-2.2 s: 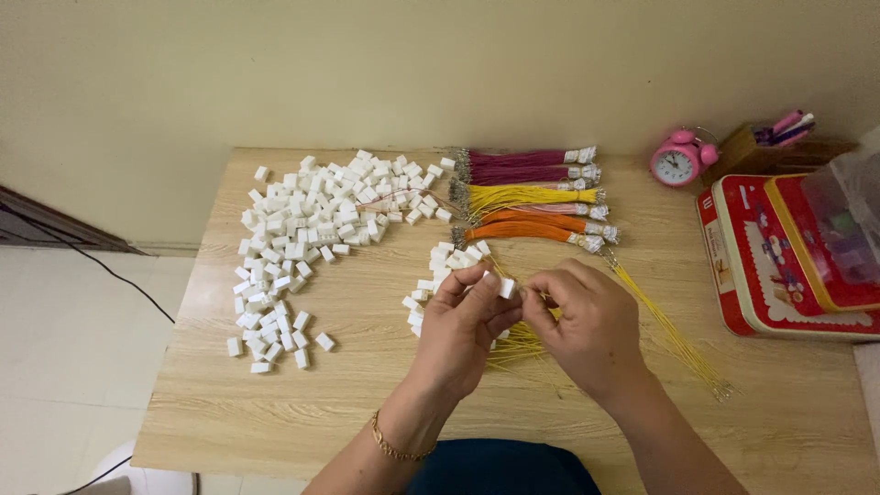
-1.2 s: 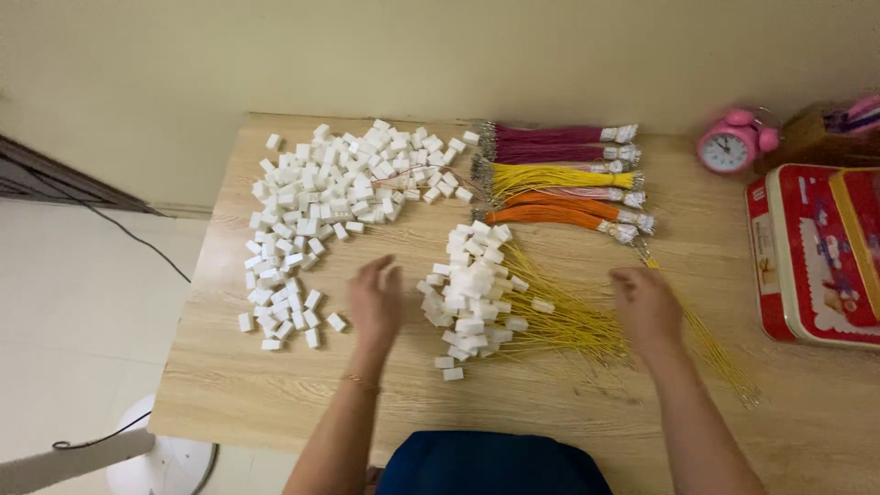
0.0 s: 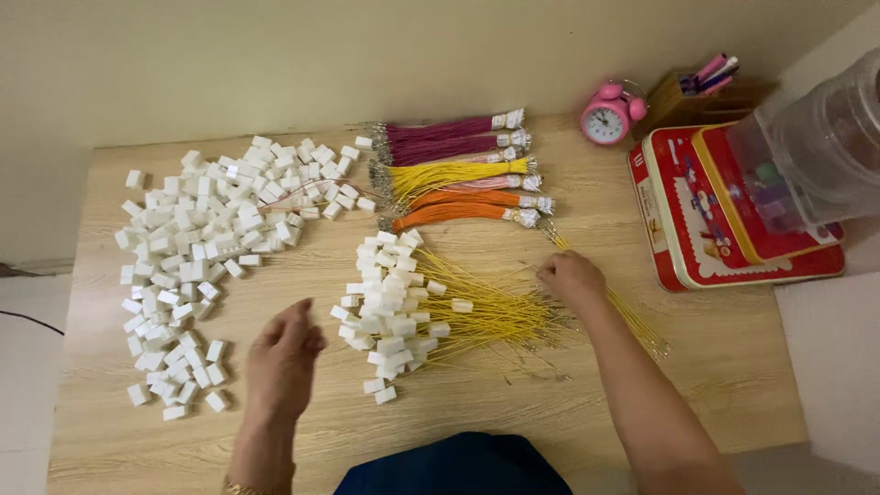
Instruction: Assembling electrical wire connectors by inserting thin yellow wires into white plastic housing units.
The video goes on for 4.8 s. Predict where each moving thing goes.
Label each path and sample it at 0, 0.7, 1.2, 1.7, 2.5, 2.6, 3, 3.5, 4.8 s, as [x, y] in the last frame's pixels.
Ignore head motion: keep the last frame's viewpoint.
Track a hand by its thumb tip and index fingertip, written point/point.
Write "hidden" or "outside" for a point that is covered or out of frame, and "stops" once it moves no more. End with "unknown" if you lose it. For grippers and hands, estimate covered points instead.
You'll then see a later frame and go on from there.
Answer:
white plastic connector housing: hidden [359, 307] [387, 313] [399, 324] [399, 328] [401, 328] stops
thin yellow wire: hidden [569, 248] [488, 284] [474, 300] [469, 303] [468, 306] [462, 296] [466, 304] [459, 301]
left hand: [297, 313]/[310, 303] [396, 304]/[384, 269] [397, 298]/[406, 272] [399, 303]/[409, 275] [401, 304]/[409, 274] [402, 303]/[410, 276] [397, 309]/[405, 281] [400, 307]/[409, 281] [399, 298]/[406, 273]
right hand: [539, 272]/[547, 277] [565, 257]/[562, 250] [480, 292]/[476, 287] [467, 297]/[460, 301] [460, 301]/[466, 312] [460, 299]/[460, 317] [457, 306]/[452, 300] [451, 308]/[454, 312] [453, 304]/[454, 313]

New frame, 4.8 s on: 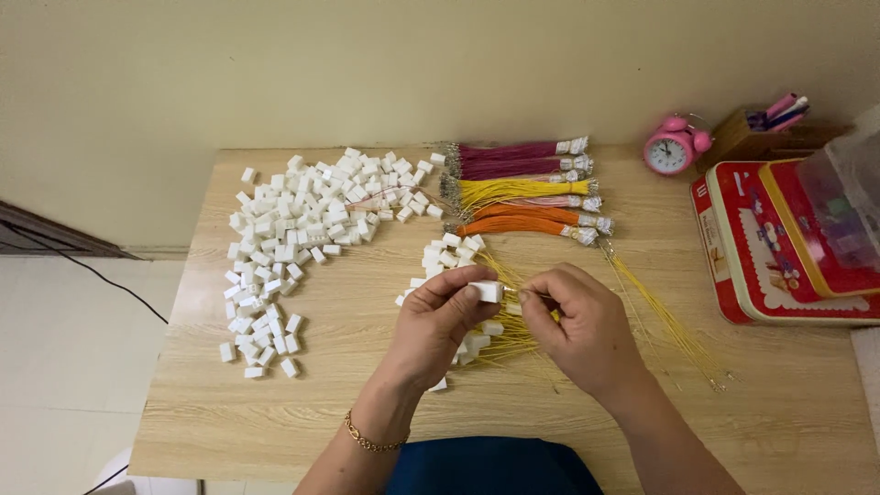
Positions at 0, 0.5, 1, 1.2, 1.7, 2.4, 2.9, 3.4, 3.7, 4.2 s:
thin yellow wire: [529, 293] [534, 298] [532, 303] [531, 304] [528, 304] [509, 292] hidden hidden hidden hidden
white plastic connector housing: [331, 249] [331, 249] [331, 249] [331, 249] [331, 249] [331, 249] [331, 249] [371, 254] [400, 258] [463, 266]
thin yellow wire: hidden hidden hidden hidden hidden hidden hidden [612, 270] [598, 259] [544, 277]
left hand: [473, 289]/[480, 270] [475, 290]/[481, 268] [470, 289]/[479, 271] [474, 293]/[483, 277] [474, 300]/[483, 284] [466, 297]/[470, 282] [425, 289]/[425, 275] [334, 292]/[332, 277] [360, 279]/[354, 284] [462, 264]/[468, 245]
right hand: [523, 294]/[523, 303] [522, 295]/[523, 306] [517, 299]/[519, 308] [513, 299]/[516, 306] [510, 297]/[511, 308] [520, 287]/[517, 286] [626, 297]/[627, 305] [622, 280]/[629, 276] [593, 269]/[589, 263] [536, 285]/[534, 279]

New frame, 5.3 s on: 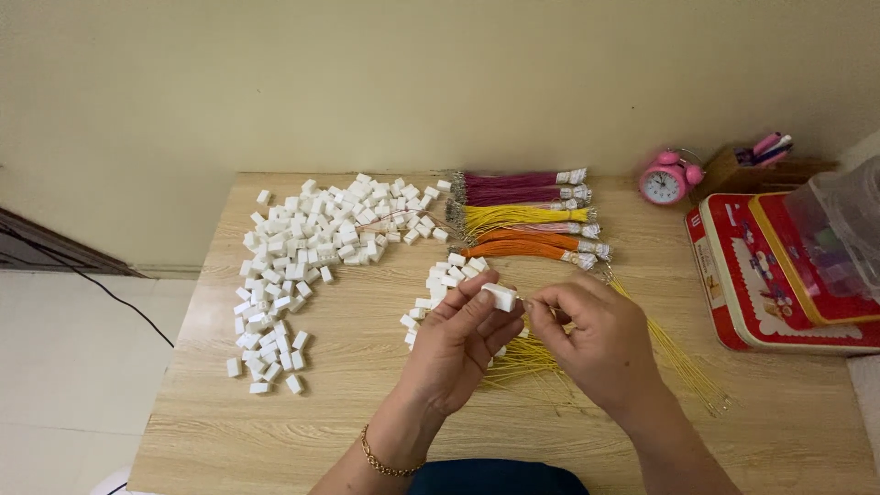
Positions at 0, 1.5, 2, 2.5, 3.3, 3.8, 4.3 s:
white plastic connector housing: [499, 297] [482, 285] hidden hidden hidden hidden hidden
thin yellow wire: [546, 308] [515, 293] hidden hidden hidden hidden hidden
white plastic connector housing: [300, 340] [300, 340] [300, 340] [354, 315] [466, 265] [464, 273] [468, 273]
thin yellow wire: hidden hidden hidden [614, 293] [582, 259] [524, 292] [520, 292]
left hand: [483, 295]/[494, 278] [479, 286]/[477, 272] [436, 305]/[427, 287] [309, 349]/[296, 341] [460, 269]/[471, 241] [465, 282]/[469, 252] [456, 267]/[466, 257]
right hand: [534, 313]/[535, 306] [511, 287]/[510, 295] [549, 304]/[553, 302] [618, 296]/[618, 297] [577, 276]/[577, 266] [523, 299]/[524, 293] [516, 299]/[521, 292]

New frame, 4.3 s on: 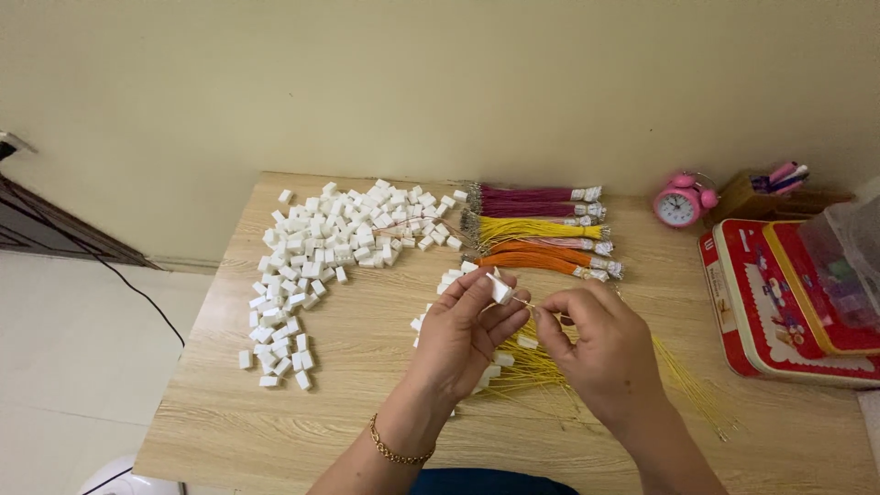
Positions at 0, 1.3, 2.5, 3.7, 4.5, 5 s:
thin yellow wire: hidden hidden hidden hidden [644, 338] [639, 314]
left hand: [483, 282]/[492, 272] [491, 294]/[498, 281] [494, 297]/[494, 284] [366, 304]/[357, 296] [340, 304]/[332, 300] [420, 287]/[422, 270]
right hand: [543, 317]/[548, 311] [530, 305]/[529, 305] [525, 307]/[528, 311] [588, 340]/[594, 335] [653, 335]/[656, 344] [647, 307]/[650, 326]

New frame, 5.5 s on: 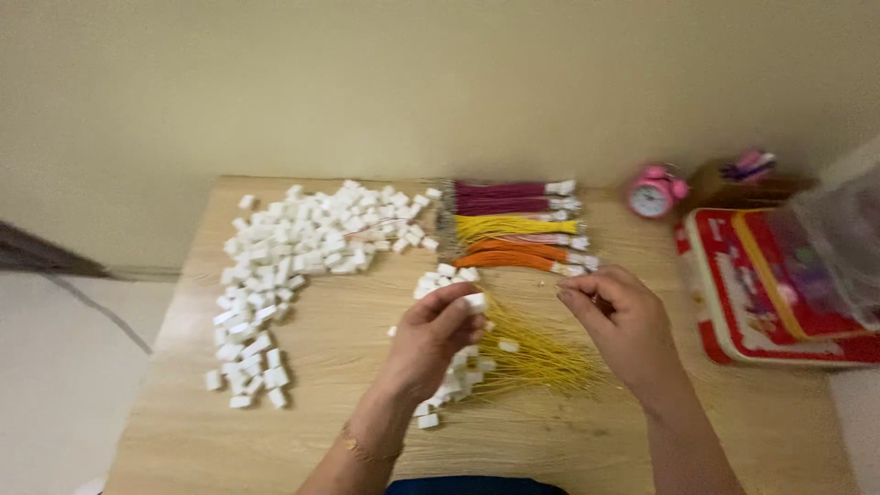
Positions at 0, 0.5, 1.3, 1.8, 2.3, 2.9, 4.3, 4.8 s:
white plastic connector housing: [473, 301] [478, 301] [505, 319] [501, 318] [494, 314] [486, 309] [482, 319] [482, 320]
thin yellow wire: [575, 290] [532, 309] [534, 316] [527, 318] [529, 313] [615, 302] [538, 318] [531, 327]
left hand: [465, 306]/[470, 288] [457, 303]/[473, 288] [497, 314]/[504, 307] [492, 313]/[501, 310] [494, 301]/[499, 315] [477, 305]/[489, 290] [463, 318]/[473, 297] [463, 320]/[473, 301]
right hand: [566, 295]/[564, 286] [527, 319]/[523, 304] [525, 322]/[522, 313] [520, 324]/[519, 329] [530, 309]/[527, 317] [620, 300]/[619, 301] [539, 324]/[538, 314] [534, 327]/[535, 324]

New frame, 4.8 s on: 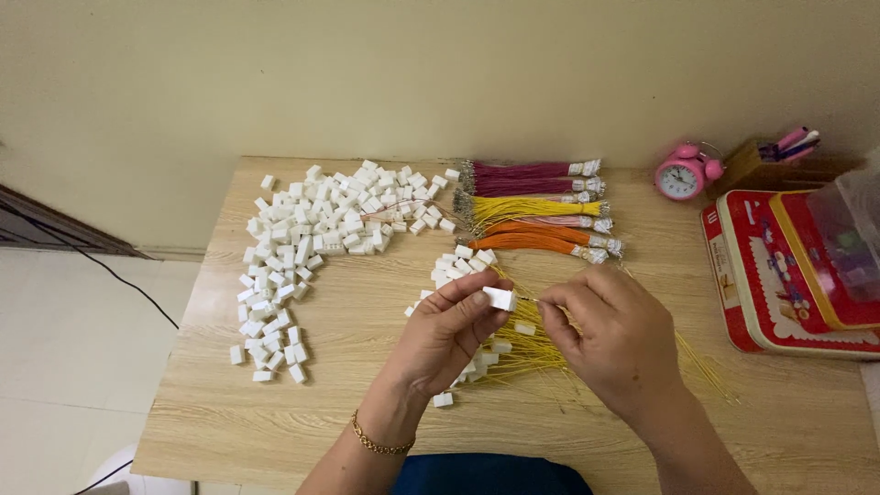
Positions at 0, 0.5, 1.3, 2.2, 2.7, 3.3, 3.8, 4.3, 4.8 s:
right hand: [553, 305]/[554, 301] [551, 302]/[548, 305] [538, 298]/[537, 308] [537, 305]/[538, 304] [537, 300]/[541, 307] [536, 300]/[538, 309] [535, 302]/[534, 312] stops

